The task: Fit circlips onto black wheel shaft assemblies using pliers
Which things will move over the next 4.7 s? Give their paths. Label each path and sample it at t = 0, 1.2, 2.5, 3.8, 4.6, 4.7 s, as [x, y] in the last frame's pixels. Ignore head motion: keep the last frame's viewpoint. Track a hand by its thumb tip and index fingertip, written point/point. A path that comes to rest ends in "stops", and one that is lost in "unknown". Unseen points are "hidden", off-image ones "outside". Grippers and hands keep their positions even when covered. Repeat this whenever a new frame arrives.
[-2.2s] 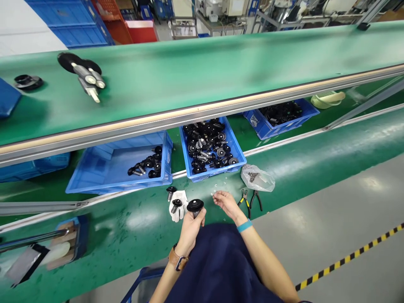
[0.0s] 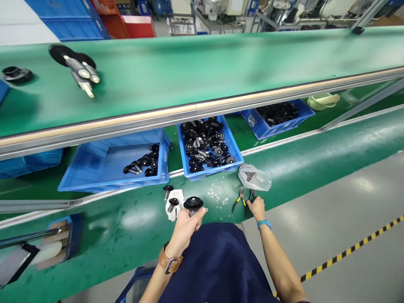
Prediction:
black wheel shaft assembly: [193, 204] [189, 209] [192, 216] [197, 223] stops
black-handled circlip pliers: [251, 198] [219, 221] [223, 221] [214, 230] stops
small metal circlip: [206, 210] [204, 217] [208, 217] [199, 224] stops
left hand: [207, 207]/[200, 216] [205, 214]/[194, 224] [205, 219]/[200, 223] [201, 228]/[206, 225] stops
right hand: [248, 196]/[252, 195] [225, 221]/[221, 213] [232, 218]/[226, 213] [230, 221]/[228, 223] [236, 224]/[230, 225] [236, 224]/[230, 225]

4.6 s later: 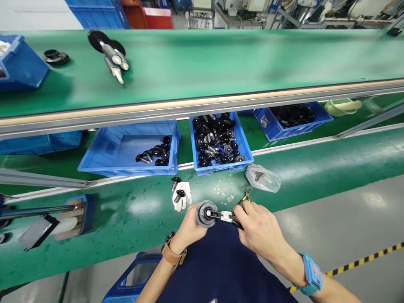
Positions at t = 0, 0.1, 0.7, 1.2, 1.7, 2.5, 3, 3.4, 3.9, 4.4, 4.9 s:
black wheel shaft assembly: [206, 214] [206, 214] [205, 214] [204, 212] [202, 210] [202, 202] [201, 202] [200, 208] stops
black-handled circlip pliers: [230, 218] [230, 219] [229, 219] [227, 219] [223, 220] [228, 208] [260, 198] stops
yellow-handled pliers: [246, 196] [246, 196] [246, 196] [246, 196] [246, 196] [246, 196] [246, 196] [245, 196] [236, 210] [222, 225] [222, 227]
left hand: [209, 218]/[214, 216] [209, 218]/[215, 216] [208, 215]/[215, 212] [206, 210]/[211, 210] [203, 210]/[207, 204] [208, 204]/[208, 198] [209, 204]/[207, 200] [209, 208]/[208, 203] [205, 209]/[206, 204] [203, 211]/[207, 207] [202, 211]/[208, 207]
right hand: [245, 219]/[239, 219] [245, 219]/[239, 219] [241, 218]/[237, 219] [241, 219]/[236, 220] [237, 223]/[233, 225] [231, 213]/[231, 207] [253, 202]/[260, 201] [239, 198]/[243, 198] [230, 224]/[227, 213] [227, 228]/[224, 218] [231, 230]/[225, 218]

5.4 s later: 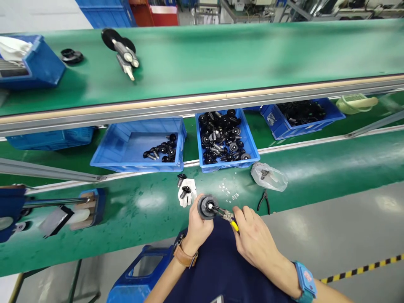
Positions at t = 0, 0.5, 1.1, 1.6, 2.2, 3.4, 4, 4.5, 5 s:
black wheel shaft assembly: [208, 207] [207, 207] [207, 208] [209, 211] [210, 208] [206, 208] [164, 163] hidden hidden
yellow-handled pliers: [232, 221] [232, 220] [231, 222] [234, 222] [234, 220] [252, 195] stops
left hand: [209, 208]/[215, 202] [208, 208]/[214, 203] [207, 210]/[214, 207] [210, 212]/[216, 210] [211, 211]/[218, 206] [219, 213]/[217, 212] [172, 168]/[169, 167] [213, 148]/[212, 143] [236, 148]/[232, 145]
right hand: [239, 225]/[232, 213] [238, 228]/[232, 218] [244, 231]/[237, 227] [247, 229]/[240, 226] [245, 228]/[239, 224] [252, 196]/[260, 196] [260, 201]/[265, 202] unknown

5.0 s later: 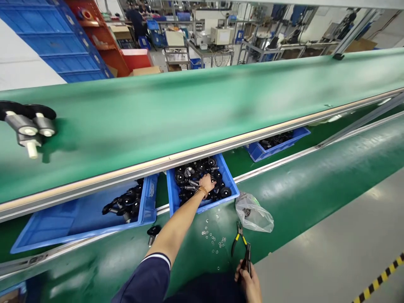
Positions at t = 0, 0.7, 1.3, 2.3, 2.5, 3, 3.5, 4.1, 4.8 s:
black wheel shaft assembly: [211, 178] [167, 268] [183, 283] [154, 288] [153, 294] [161, 292] [170, 288] [166, 297] outside
black-handled circlip pliers: [247, 259] [220, 260] outside [212, 270] [207, 259] [204, 260] [192, 296] hidden hidden
small metal circlip: hidden hidden hidden hidden hidden hidden [209, 228] [202, 261] [192, 289]
left hand: [216, 181]/[212, 177] [163, 253]/[172, 259] [189, 293]/[186, 277] [155, 302]/[167, 286] [165, 299]/[169, 295] [175, 296]/[178, 288] [188, 285]/[183, 295] [188, 295]/outside outside
right hand: [241, 266]/[240, 261] [219, 236]/[221, 236] [206, 242]/[209, 243] [219, 244]/[222, 240] [214, 240]/[218, 233] [213, 242]/[216, 235] [204, 244]/[206, 245] [200, 294]/[201, 288] [213, 296]/[208, 280]

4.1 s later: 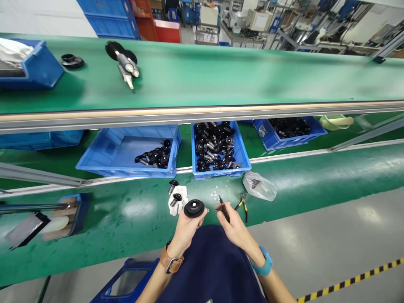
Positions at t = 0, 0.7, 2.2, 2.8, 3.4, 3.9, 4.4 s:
black-handled circlip pliers: [224, 210] [223, 217] [222, 222] [217, 223] stops
small metal circlip: [219, 196] [208, 214] [204, 212] [199, 212] stops
left hand: [210, 209]/[201, 218] [209, 212]/[198, 221] [203, 213]/[206, 206] [199, 213]/[202, 205] stops
right hand: [217, 212]/[216, 213] [223, 220]/[221, 211] [227, 226]/[227, 226] [226, 228]/[224, 229] [227, 230]/[224, 230] stops

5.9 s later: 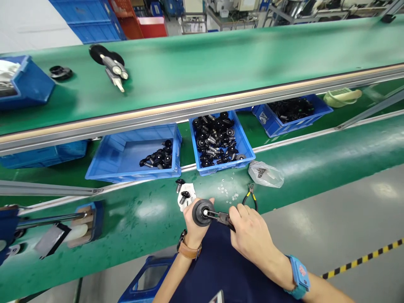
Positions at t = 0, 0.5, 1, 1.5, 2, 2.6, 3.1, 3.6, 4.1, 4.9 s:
black wheel shaft assembly: [203, 212] [202, 208] [198, 204] [206, 204] [208, 209] [205, 208] [208, 211] stops
black-handled circlip pliers: [225, 219] [223, 218] [244, 193] [263, 190] [263, 192] stops
yellow-handled pliers: [250, 194] [250, 194] [250, 194] [250, 194] [250, 194] [250, 192] [247, 204] [250, 217] [233, 223] [232, 219]
left hand: [214, 201]/[209, 211] [212, 196]/[208, 206] [211, 194]/[206, 198] [221, 198]/[215, 203] [221, 200]/[216, 207] [222, 202]/[215, 206] [220, 205]/[216, 208] stops
right hand: [238, 224]/[233, 222] [233, 226]/[229, 225] [238, 200]/[241, 201] [255, 194]/[263, 191] [258, 196]/[266, 193] [244, 197]/[250, 194] [242, 207]/[241, 206] [243, 226]/[239, 213] [235, 228]/[233, 218] [237, 227]/[234, 217]

